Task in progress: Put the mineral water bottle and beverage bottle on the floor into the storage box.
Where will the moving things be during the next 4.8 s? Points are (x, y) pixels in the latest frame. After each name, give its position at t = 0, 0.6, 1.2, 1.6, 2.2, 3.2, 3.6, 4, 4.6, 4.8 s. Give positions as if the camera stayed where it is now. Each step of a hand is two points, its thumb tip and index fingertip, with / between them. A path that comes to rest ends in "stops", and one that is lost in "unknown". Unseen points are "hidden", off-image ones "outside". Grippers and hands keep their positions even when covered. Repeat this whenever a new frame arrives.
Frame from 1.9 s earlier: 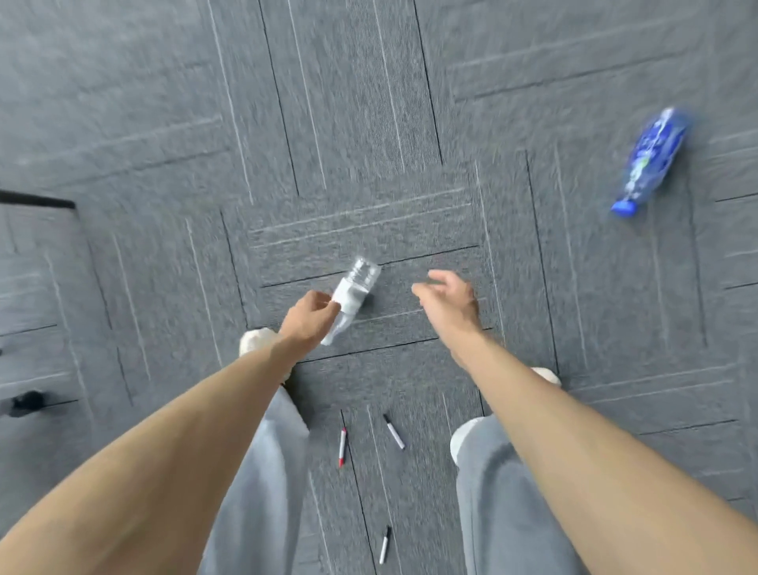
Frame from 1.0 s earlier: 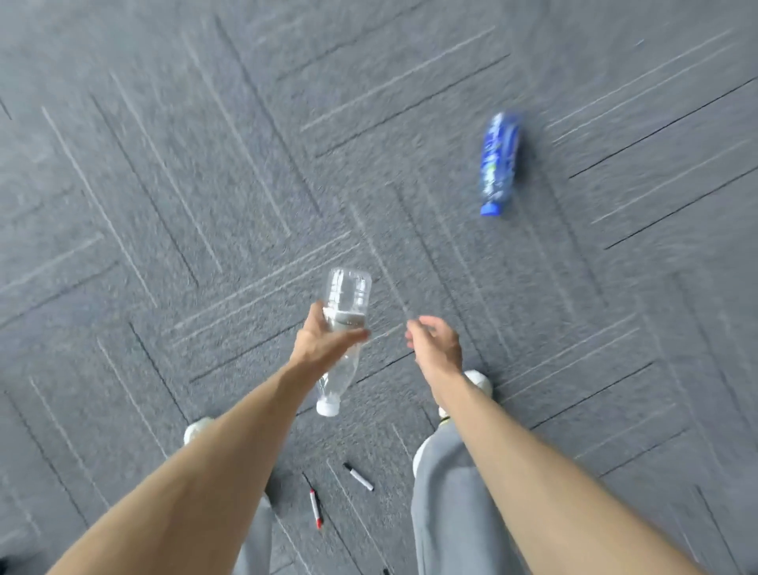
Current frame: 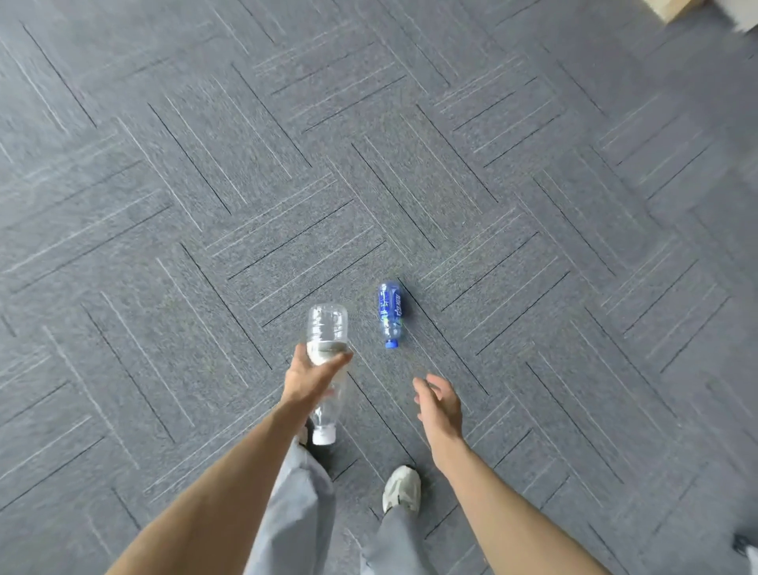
clear water bottle with white cap: (327, 370) (330, 333) (339, 324) (431, 279) outside hidden hidden hidden hidden hidden
blue beverage bottle: (391, 313) (390, 313) (398, 325) (484, 297) outside hidden hidden hidden hidden hidden
left hand: (350, 353)/(325, 341) (343, 322)/(326, 316) (362, 312)/(340, 307) (488, 261)/(456, 247) outside unknown
right hand: (414, 381)/(421, 378) (379, 307)/(392, 302) (389, 315)/(401, 310) (506, 274)/(514, 265) outside unknown

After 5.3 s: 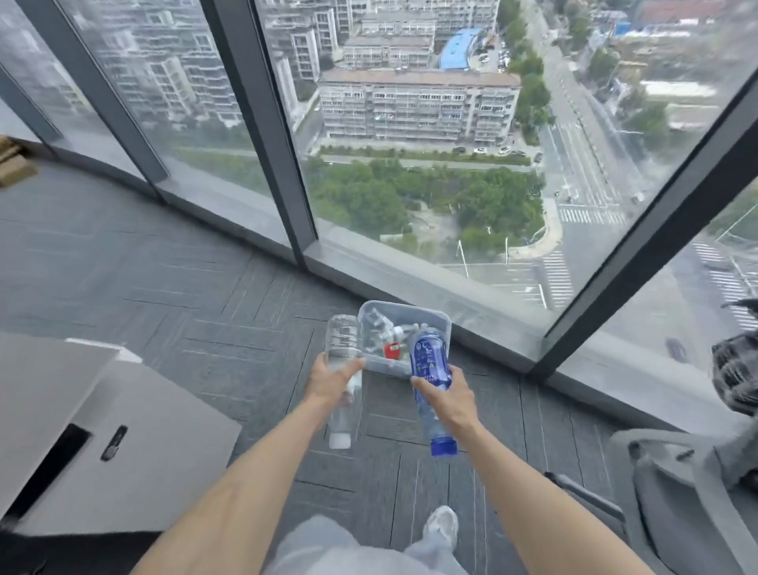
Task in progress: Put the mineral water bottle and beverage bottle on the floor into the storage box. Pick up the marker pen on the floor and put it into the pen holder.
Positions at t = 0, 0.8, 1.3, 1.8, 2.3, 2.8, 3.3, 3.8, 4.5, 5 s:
clear water bottle with white cap: (343, 379) (380, 302) (380, 324) (397, 327) (411, 328) (415, 333) (415, 333) hidden hidden hidden
blue beverage bottle: (434, 389) (436, 331) (430, 335) (433, 338) (433, 338) (433, 338) (433, 338) hidden hidden hidden
left hand: (367, 357)/(333, 352) (394, 285)/(380, 289) (396, 308)/(380, 315) (411, 312)/(392, 313) (417, 318)/(399, 312) (436, 251)/(443, 253) (468, 206)/(474, 216) (573, 327)/(573, 342) outside unknown
right hand: (413, 378)/(436, 369) (419, 297)/(434, 302) (429, 311)/(452, 320) (430, 335)/(438, 337) (437, 337)/(445, 339) (469, 273)/(473, 275) (506, 231)/(512, 232) (599, 385)/(620, 397) outside unknown

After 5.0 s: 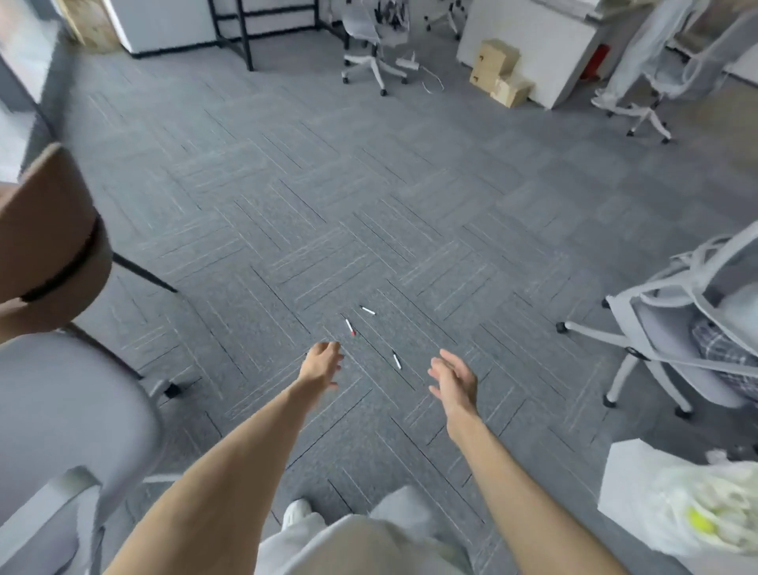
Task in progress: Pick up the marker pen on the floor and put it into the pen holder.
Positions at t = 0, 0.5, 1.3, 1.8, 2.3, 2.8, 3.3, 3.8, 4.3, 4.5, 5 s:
red-capped marker: (351, 327) (351, 327) (351, 327) (351, 327) (351, 327) (352, 332) (354, 336) (402, 293) (555, 290) (655, 350) outside
black-capped white marker: (368, 311) (368, 311) (368, 311) (368, 311) (368, 311) (365, 312) (387, 324) (432, 295) (579, 295) (694, 381) outside
black-capped white marker: (397, 360) (397, 360) (397, 360) (394, 359) (382, 324) (368, 312) (386, 322) (431, 292) (580, 288) (700, 372) outside
black-capped white marker: (315, 356) (315, 356) (315, 356) (318, 357) (327, 345) (336, 333) (344, 322) (388, 282) (554, 266) (659, 322) outside
left hand: (336, 346)/(342, 351) (354, 285)/(355, 293) (334, 346)/(336, 344) (321, 359)/(319, 354) (339, 330)/(339, 327) (348, 320)/(343, 320) (345, 323)/(346, 323) (391, 279)/(393, 279) (563, 270)/(565, 265) (674, 329)/(675, 329) outside
right hand: (436, 365)/(439, 354) (420, 298)/(421, 296) (390, 350)/(392, 349) (391, 359)/(393, 358) (379, 323)/(380, 324) (365, 312)/(369, 308) (386, 326)/(388, 325) (431, 292)/(428, 297) (565, 281)/(558, 289) (678, 363)/(663, 364) outside

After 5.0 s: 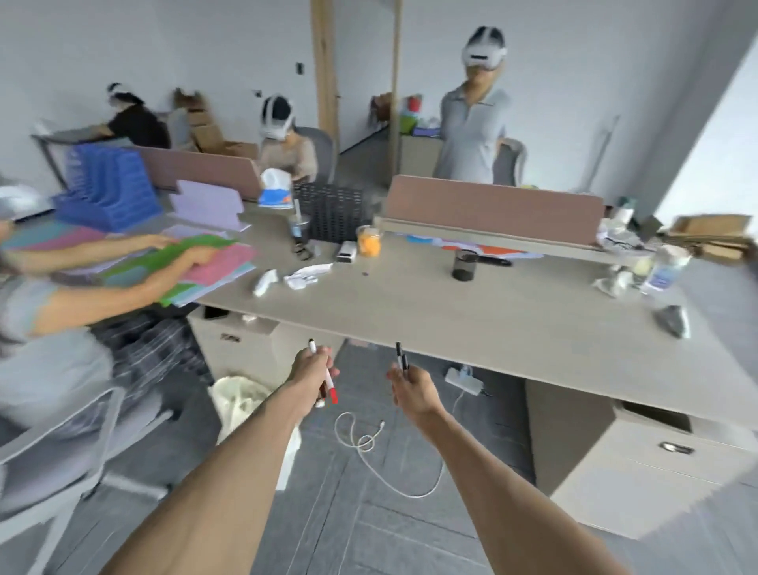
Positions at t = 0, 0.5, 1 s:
red-capped marker: (329, 384) (412, 299) (444, 262)
black-capped white marker: (405, 369) (471, 283) (481, 251)
black-capped white marker: (399, 359) (470, 275) (484, 242)
black-capped white marker: (316, 359) (411, 272) (447, 237)
left hand: (324, 349)/(331, 354) (416, 274)/(420, 277) (450, 239)/(451, 246)
right hand: (386, 365)/(390, 386) (464, 278)/(458, 287) (476, 245)/(478, 252)

